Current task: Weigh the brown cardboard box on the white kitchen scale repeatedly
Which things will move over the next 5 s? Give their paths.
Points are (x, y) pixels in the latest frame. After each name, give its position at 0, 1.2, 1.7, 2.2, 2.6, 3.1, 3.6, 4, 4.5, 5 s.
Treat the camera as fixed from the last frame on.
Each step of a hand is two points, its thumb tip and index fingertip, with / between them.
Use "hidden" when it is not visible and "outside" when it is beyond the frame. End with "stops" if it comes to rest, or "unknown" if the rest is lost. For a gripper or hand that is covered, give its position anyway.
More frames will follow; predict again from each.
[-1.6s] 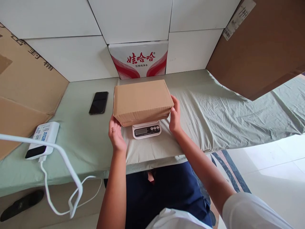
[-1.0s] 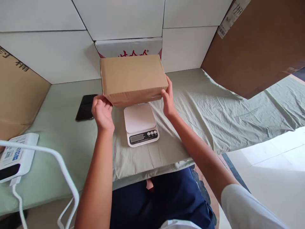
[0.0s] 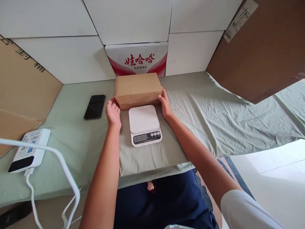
small brown cardboard box: (138, 91) (139, 91) (139, 91) (138, 88) (137, 91) (144, 108) stops
left hand: (107, 100)/(116, 97) (111, 101)/(117, 97) (111, 102)/(116, 98) (113, 104)/(114, 97) (114, 119)/(111, 105) (116, 135)/(116, 122) (114, 134)/(114, 121) (114, 134)/(116, 123) (110, 135)/(111, 122) (109, 136)/(111, 122)
right hand: (160, 96)/(158, 86) (160, 96)/(162, 85) (160, 96)/(161, 86) (158, 99)/(161, 84) (163, 111)/(167, 91) (169, 121)/(172, 103) (170, 122)/(173, 104) (171, 120)/(170, 105) (177, 117)/(180, 103) (170, 120)/(171, 105)

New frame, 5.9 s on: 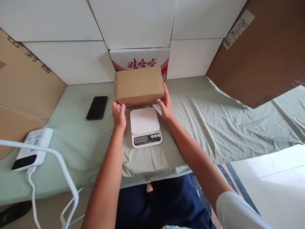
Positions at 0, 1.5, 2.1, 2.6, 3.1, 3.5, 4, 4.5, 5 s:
small brown cardboard box: (139, 87) (140, 91) (140, 92) (140, 92) (140, 86) (143, 105) (143, 108) stops
right hand: (160, 98)/(164, 82) (160, 96)/(161, 85) (159, 96)/(161, 85) (158, 97)/(161, 86) (161, 98)/(166, 83) (166, 119)/(173, 100) (174, 116)/(172, 103) stops

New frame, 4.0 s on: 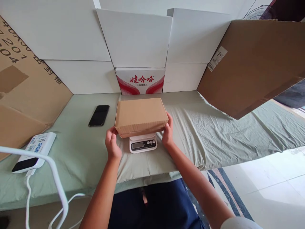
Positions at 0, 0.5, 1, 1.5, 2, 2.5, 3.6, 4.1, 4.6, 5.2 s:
small brown cardboard box: (141, 117) (141, 117) (140, 117) (140, 116) (139, 116) (141, 112) (139, 103) (139, 103) (139, 97) (143, 120)
left hand: (114, 133)/(116, 127) (112, 133)/(115, 127) (112, 134)/(115, 128) (112, 133)/(114, 128) (112, 133)/(114, 127) (115, 128)/(120, 120) (112, 108)/(121, 108) (111, 109)/(121, 108) (115, 117)/(119, 109) (112, 143)/(118, 130)
right hand: (167, 124)/(165, 113) (166, 123)/(165, 113) (166, 123)/(164, 113) (168, 122)/(164, 114) (168, 121)/(164, 114) (166, 118)/(164, 108) (153, 108)/(156, 99) (154, 108)/(155, 99) (158, 112)/(161, 99) (164, 131)/(167, 117)

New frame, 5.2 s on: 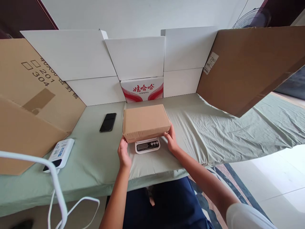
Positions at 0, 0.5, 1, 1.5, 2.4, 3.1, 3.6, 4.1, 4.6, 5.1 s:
small brown cardboard box: (146, 123) (145, 123) (145, 122) (145, 122) (145, 122) (145, 122) (144, 122) (140, 107) (141, 109) (141, 109)
left hand: (120, 144)/(124, 133) (121, 141)/(124, 132) (106, 145)/(114, 133) (108, 144)/(117, 132) (111, 144)/(119, 133) (111, 144)/(120, 133) (116, 142)/(124, 134) (120, 116)/(125, 114) stops
right hand: (164, 132)/(166, 119) (163, 130)/(163, 119) (171, 127)/(174, 117) (169, 127)/(168, 119) (171, 124)/(167, 119) (170, 124)/(165, 120) (163, 127)/(165, 115) (152, 114)/(156, 104) stops

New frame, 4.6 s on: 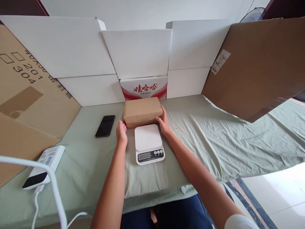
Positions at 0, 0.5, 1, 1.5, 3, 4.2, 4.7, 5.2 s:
small brown cardboard box: (142, 112) (143, 112) (143, 112) (143, 112) (141, 109) (147, 128) (147, 128) (146, 125)
left hand: (119, 120)/(126, 118) (120, 120)/(126, 118) (121, 119)/(127, 118) (120, 119)/(127, 116) (118, 125)/(121, 119) (101, 153)/(109, 139) (116, 149)/(120, 140) (116, 147)/(121, 139)
right hand: (157, 118)/(161, 106) (157, 117)/(161, 106) (157, 116)/(161, 105) (157, 116)/(161, 105) (158, 123)/(165, 106) (184, 132)/(195, 118) (175, 134)/(176, 119) (169, 133)/(171, 118)

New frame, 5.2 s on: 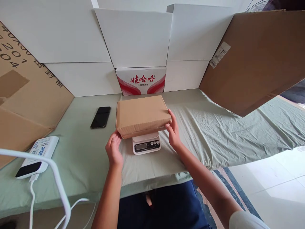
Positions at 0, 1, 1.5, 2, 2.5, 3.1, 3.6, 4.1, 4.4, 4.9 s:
small brown cardboard box: (143, 116) (142, 103) (142, 103) (142, 104) (140, 99) (144, 114) (145, 120) stops
left hand: (113, 137)/(118, 130) (105, 114)/(116, 109) (111, 112)/(122, 109) (111, 112)/(122, 109) (110, 113)/(120, 107) (114, 136)/(118, 126) (113, 141)/(118, 131) (110, 139)/(116, 129) (112, 138)/(119, 129) (112, 139)/(118, 128)
right hand: (166, 124)/(169, 110) (165, 108)/(172, 100) (159, 110)/(162, 100) (157, 111)/(160, 100) (158, 113)/(163, 99) (163, 129)/(170, 112) (164, 132)/(170, 116) (168, 130)/(173, 114) (167, 131)/(170, 116) (168, 129)/(169, 116)

